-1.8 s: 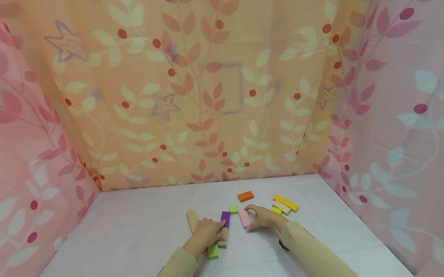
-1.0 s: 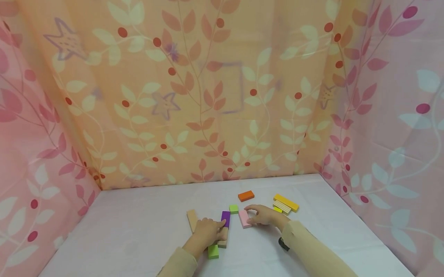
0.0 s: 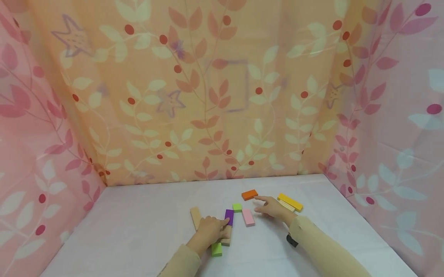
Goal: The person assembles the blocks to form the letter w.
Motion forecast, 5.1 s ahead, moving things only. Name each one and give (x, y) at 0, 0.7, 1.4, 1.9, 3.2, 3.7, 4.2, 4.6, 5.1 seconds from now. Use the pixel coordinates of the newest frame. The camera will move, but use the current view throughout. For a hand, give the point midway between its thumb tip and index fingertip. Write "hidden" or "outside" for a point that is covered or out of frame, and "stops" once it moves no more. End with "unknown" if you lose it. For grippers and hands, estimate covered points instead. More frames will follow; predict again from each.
orange block: (250, 195) (249, 195) (249, 195) (250, 196) (260, 211) (261, 218) (261, 234) (260, 241) (259, 240)
right hand: (254, 205) (253, 194) (253, 196) (255, 199) (264, 219) (266, 226) (266, 240) (267, 245) (258, 238)

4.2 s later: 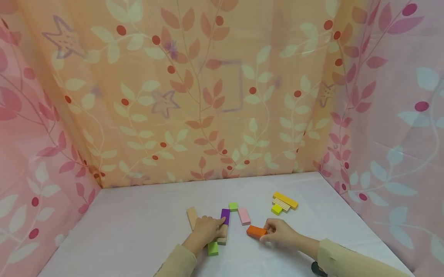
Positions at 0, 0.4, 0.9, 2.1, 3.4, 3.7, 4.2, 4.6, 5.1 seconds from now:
small yellow square block: (276, 209) (276, 209) (276, 209) (276, 209) (277, 209) (275, 211) (271, 227) (267, 241) (265, 244)
left hand: (224, 229) (225, 229) (224, 229) (225, 229) (248, 226) stops
right hand: (262, 238) (262, 243) (254, 237) (250, 233) (277, 211) (275, 214) (272, 229) (269, 243) (265, 247)

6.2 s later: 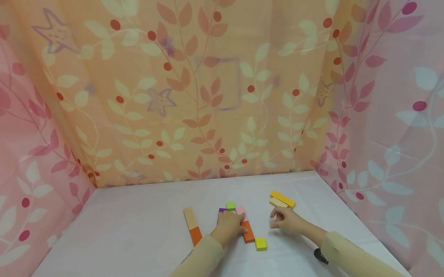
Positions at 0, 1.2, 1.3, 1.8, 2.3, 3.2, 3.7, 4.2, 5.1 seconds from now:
striped wooden block: (278, 202) (278, 205) (277, 205) (273, 220) (272, 221) (268, 225) (268, 228) stops
right hand: (270, 224) (282, 209) (280, 209) (275, 220) (276, 221) (266, 223) stops

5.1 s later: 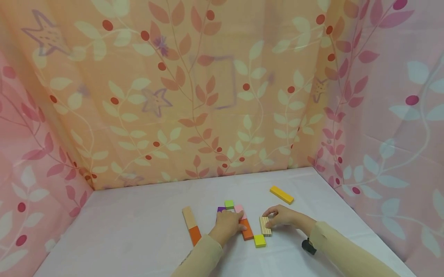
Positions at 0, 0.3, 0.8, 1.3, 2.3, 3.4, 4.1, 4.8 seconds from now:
striped wooden block: (265, 225) (266, 226) (266, 226) (266, 226) (266, 226) (266, 226) (266, 226) (279, 225)
right hand: (264, 223) (272, 209) (288, 195) (290, 201) (283, 195) (289, 205) (266, 227) (279, 227)

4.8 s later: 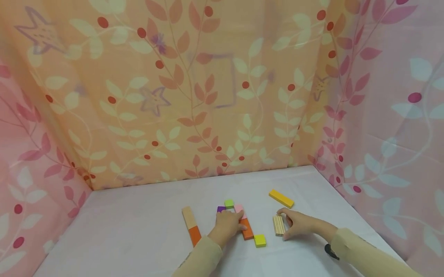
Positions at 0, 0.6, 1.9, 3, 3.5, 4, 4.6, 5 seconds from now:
long yellow block: (281, 199) (281, 199) (265, 215) (265, 213) (267, 219) (267, 222) stops
right hand: (279, 227) (287, 203) (270, 213) (266, 204) (265, 211) (265, 213) (271, 213) (280, 225)

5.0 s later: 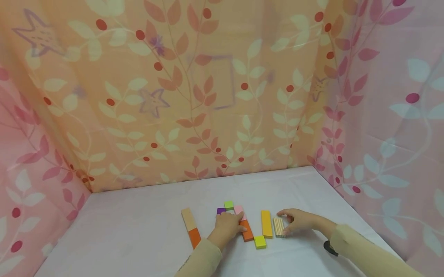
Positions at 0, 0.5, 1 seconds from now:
striped wooden block: (279, 226) (281, 226) (273, 202)
right hand: (279, 226) (280, 227) (273, 199)

